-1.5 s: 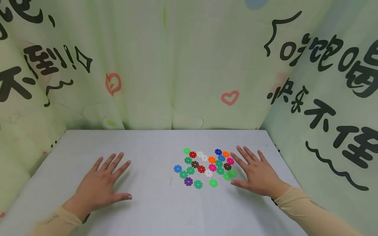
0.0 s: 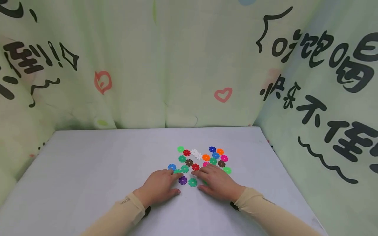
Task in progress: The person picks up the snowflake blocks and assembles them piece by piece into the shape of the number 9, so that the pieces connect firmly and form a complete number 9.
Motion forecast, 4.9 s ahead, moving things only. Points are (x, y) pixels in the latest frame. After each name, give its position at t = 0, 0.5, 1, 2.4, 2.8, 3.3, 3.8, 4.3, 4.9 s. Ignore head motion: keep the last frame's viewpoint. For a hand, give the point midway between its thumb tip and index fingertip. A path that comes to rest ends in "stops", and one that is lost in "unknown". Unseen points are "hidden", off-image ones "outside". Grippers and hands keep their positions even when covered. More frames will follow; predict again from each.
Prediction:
purple snowflake block: (183, 180) (183, 180) (182, 184) (179, 186) (179, 187) (178, 188) (178, 187) (174, 185) (171, 179)
teal snowflake block: (193, 182) (193, 182) (193, 183) (194, 184) (194, 183) (194, 183) (194, 184) (193, 184) (182, 179)
right hand: (200, 180) (198, 181) (198, 182) (200, 182) (200, 183) (200, 183) (200, 183) (199, 183) (187, 180)

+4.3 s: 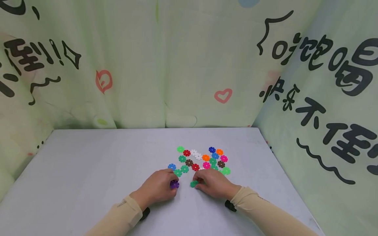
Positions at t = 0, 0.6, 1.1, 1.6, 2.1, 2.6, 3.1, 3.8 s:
purple snowflake block: (174, 185) (172, 179) (173, 179) (173, 178) (174, 179) (174, 180) (173, 179) (171, 176)
teal snowflake block: (194, 184) (183, 179) (182, 178) (181, 178) (181, 178) (180, 180) (179, 178) (178, 173)
right hand: (199, 183) (188, 180) (187, 179) (187, 179) (187, 179) (186, 181) (186, 180) (184, 177)

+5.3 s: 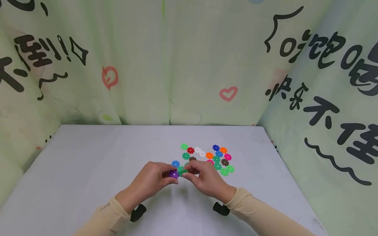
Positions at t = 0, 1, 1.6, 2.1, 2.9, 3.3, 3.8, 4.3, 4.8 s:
purple snowflake block: (175, 174) (177, 174) (174, 173) (171, 174) (165, 177) stops
teal snowflake block: (181, 171) (183, 171) (181, 171) (180, 172) (173, 177) (171, 177) (172, 176) stops
light green snowflake block: hidden hidden hidden hidden (212, 178) (211, 178) (209, 177) (189, 176) (183, 178)
right hand: (187, 175) (189, 173) (189, 175) (188, 174) (217, 176) (216, 178) (213, 176) (196, 173) (189, 174)

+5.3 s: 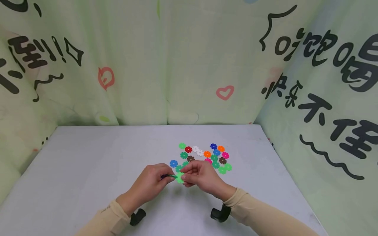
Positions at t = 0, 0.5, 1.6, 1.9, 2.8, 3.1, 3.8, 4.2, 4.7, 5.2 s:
purple snowflake block: (164, 176) hidden (164, 179) (163, 180) (157, 182) (156, 182) (155, 179) (157, 178) hidden hidden
teal snowflake block: (172, 176) (174, 176) (170, 178) (168, 178) (163, 180) (162, 180) (160, 178) (162, 176) stops
light green snowflake block: (180, 178) (180, 177) (177, 178) (175, 178) (170, 181) (169, 180) (167, 178) (168, 175) (169, 175) (168, 172)
teal snowflake block: (185, 165) (185, 165) (185, 165) (185, 165) (185, 165) (187, 165) (187, 170) (177, 176) (176, 176) (175, 174)
right hand: (186, 174) (187, 174) (186, 174) (186, 174) (193, 165) (192, 166) (193, 170) (184, 177) stops

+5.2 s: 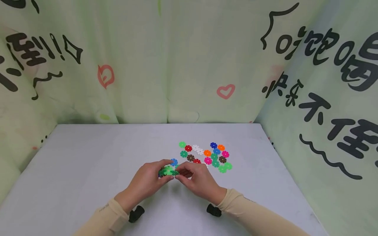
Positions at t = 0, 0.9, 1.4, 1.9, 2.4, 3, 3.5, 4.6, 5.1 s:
light green snowflake block: (168, 170) (159, 175) (158, 174) (157, 175) (157, 176) (157, 177) (158, 177) (158, 177) (157, 174)
teal snowflake block: (175, 173) (167, 174) stops
teal snowflake block: (179, 168) (179, 168) (180, 169) (176, 174) (174, 176) (172, 177) (173, 177) (172, 175) (172, 172)
left hand: (178, 171) (171, 175) (171, 174) (170, 174) (171, 175) (172, 176) (172, 176) (174, 175) (173, 173)
right hand: (182, 174) (186, 166) (187, 168) (183, 172) (181, 172) (179, 173) (181, 172) stops

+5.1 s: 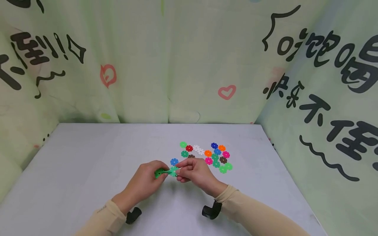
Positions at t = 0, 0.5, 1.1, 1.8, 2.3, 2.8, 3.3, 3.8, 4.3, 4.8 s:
purple snowflake block: hidden hidden (152, 197) hidden hidden hidden (145, 195) (147, 195) (145, 196) (154, 201)
teal snowflake block: (167, 172) (167, 171) (167, 176) (158, 176) stops
teal snowflake block: (174, 171) (173, 171) (172, 175) (164, 175) stops
blue snowflake block: (174, 161) (174, 161) (174, 161) (174, 161) (175, 164) (176, 166) (174, 174) stops
right hand: (181, 168) (181, 168) (181, 171) (182, 161) (181, 164) (183, 165) (181, 174) (179, 174) (177, 175) (180, 173)

